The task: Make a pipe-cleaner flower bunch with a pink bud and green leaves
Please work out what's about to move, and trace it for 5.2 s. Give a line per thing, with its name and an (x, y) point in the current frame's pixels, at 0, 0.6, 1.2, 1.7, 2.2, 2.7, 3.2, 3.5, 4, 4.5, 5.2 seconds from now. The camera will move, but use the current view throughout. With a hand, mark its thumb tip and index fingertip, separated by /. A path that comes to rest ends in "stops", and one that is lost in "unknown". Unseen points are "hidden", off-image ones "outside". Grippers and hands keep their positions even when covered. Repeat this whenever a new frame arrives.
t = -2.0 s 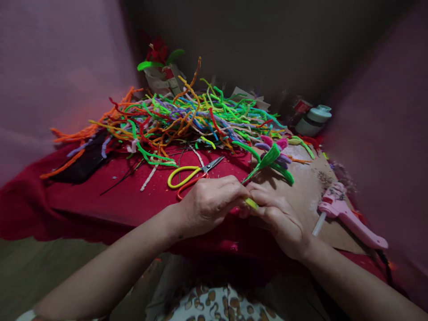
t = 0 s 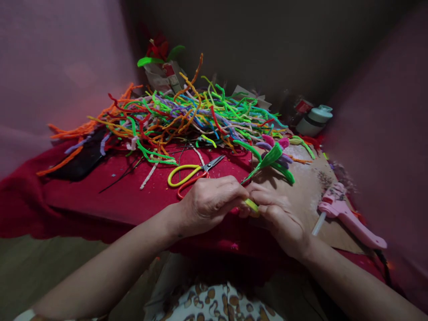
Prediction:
yellow tape roll: (251, 205) (250, 204) (251, 208) (249, 204) (252, 206) (251, 206) (249, 204) (251, 207) (249, 207) (251, 207) (239, 197)
left hand: (244, 201)/(250, 201) (243, 199)/(249, 199) (246, 204)/(249, 204) (242, 200)/(246, 200) (244, 201)/(248, 201) (245, 202)/(248, 202) (242, 199)/(246, 200) (244, 202)/(248, 203) (241, 201)/(245, 201) (242, 200)/(246, 201) (239, 199)/(246, 183)
right hand: (259, 207)/(250, 220) (255, 208)/(250, 221) (258, 211)/(248, 221) (254, 209)/(246, 222) (257, 212)/(248, 222) (259, 212)/(249, 221) (255, 210)/(248, 221) (258, 214)/(248, 222) (255, 213)/(248, 223) (258, 216)/(245, 222) (243, 212)/(240, 219)

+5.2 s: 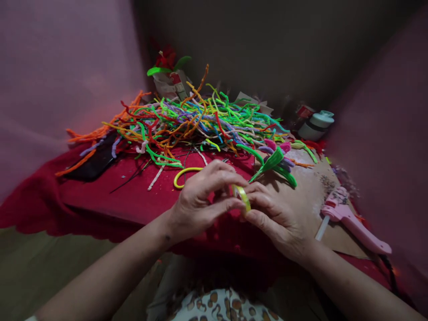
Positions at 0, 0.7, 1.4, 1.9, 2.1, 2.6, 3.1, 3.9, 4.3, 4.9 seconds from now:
pipe-cleaner flower bunch with pink bud and green leaves: (274, 160) (274, 160) (274, 160) (278, 160) (280, 160) (285, 160) (281, 161) (303, 126) (338, 91) (300, 110)
yellow tape roll: (242, 198) (241, 197) (241, 205) (252, 207) (257, 209) (279, 206) (294, 213) (284, 209) (283, 201) (283, 201)
left hand: (243, 199)/(249, 184) (243, 209)/(240, 215) (236, 187)/(235, 197) (248, 185)/(240, 182) (252, 195)/(250, 191) (270, 196)/(265, 190) (265, 197)/(263, 195) (270, 174)/(258, 175) (284, 159)/(277, 159) (269, 149)/(263, 149)
right hand: (246, 212)/(243, 219) (245, 212)/(242, 217) (241, 216)/(242, 215) (249, 211)/(245, 197) (257, 210)/(250, 203) (273, 215)/(277, 196) (283, 222)/(292, 200) (274, 194)/(267, 184) (290, 139)/(283, 138) (273, 139)/(269, 148)

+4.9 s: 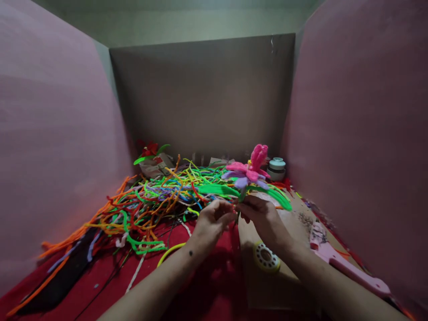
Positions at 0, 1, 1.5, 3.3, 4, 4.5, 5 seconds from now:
pipe-cleaner flower bunch with pink bud and green leaves: (247, 178) (224, 193) (218, 198) (240, 203) (227, 201) (221, 196) (223, 197)
left hand: (237, 213)/(234, 213) (223, 203)/(223, 202) (223, 203)/(222, 190) (231, 211)/(232, 213) (231, 222)/(232, 216) (230, 213)/(227, 210) (234, 211)/(229, 215)
right hand: (237, 205)/(237, 212) (230, 215)/(233, 229) (225, 220)/(236, 231) (242, 215)/(235, 235) (239, 231)/(235, 236) (225, 223)/(234, 236) (229, 217)/(235, 223)

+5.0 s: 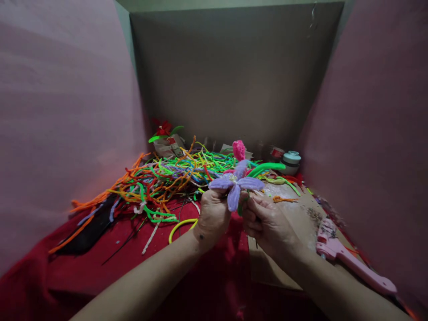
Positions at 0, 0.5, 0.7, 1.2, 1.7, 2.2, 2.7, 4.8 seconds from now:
pipe-cleaner flower bunch with pink bud and green leaves: (241, 178) (246, 173) (255, 167) (253, 171) (235, 163) (245, 167) (246, 167) (283, 112)
left hand: (251, 193)/(245, 196) (251, 192)/(244, 190) (240, 186)/(236, 178) (253, 202)/(252, 206) (236, 188)/(234, 193) (243, 196)/(238, 203) (243, 195)/(243, 202) (236, 197)/(239, 196)
right hand: (246, 198)/(248, 205) (249, 192)/(252, 202) (252, 189)/(251, 192) (246, 196)/(243, 192) (241, 198)/(238, 189) (237, 199)/(235, 187) (234, 208)/(231, 191) (294, 90)/(300, 74)

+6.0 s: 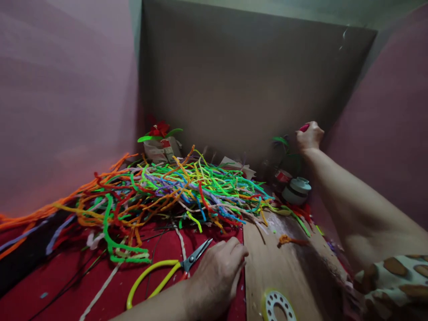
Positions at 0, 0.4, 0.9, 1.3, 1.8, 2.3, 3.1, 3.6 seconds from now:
pipe-cleaner flower bunch with pink bud and green leaves: (289, 143) (290, 143) (286, 149) (288, 156) (291, 164) stops
left hand: (240, 261)/(246, 263) (241, 262)/(248, 265) (240, 262)/(247, 265) (242, 263)/(248, 266) (242, 263)/(247, 266) (241, 257)/(246, 258) (246, 245)/(245, 255) (243, 244)/(243, 247)

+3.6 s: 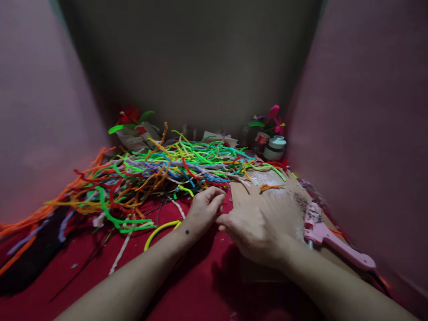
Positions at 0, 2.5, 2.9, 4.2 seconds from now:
left hand: (227, 195)/(228, 198) (222, 211)/(218, 210) (216, 215)/(219, 207) (224, 222)/(226, 222)

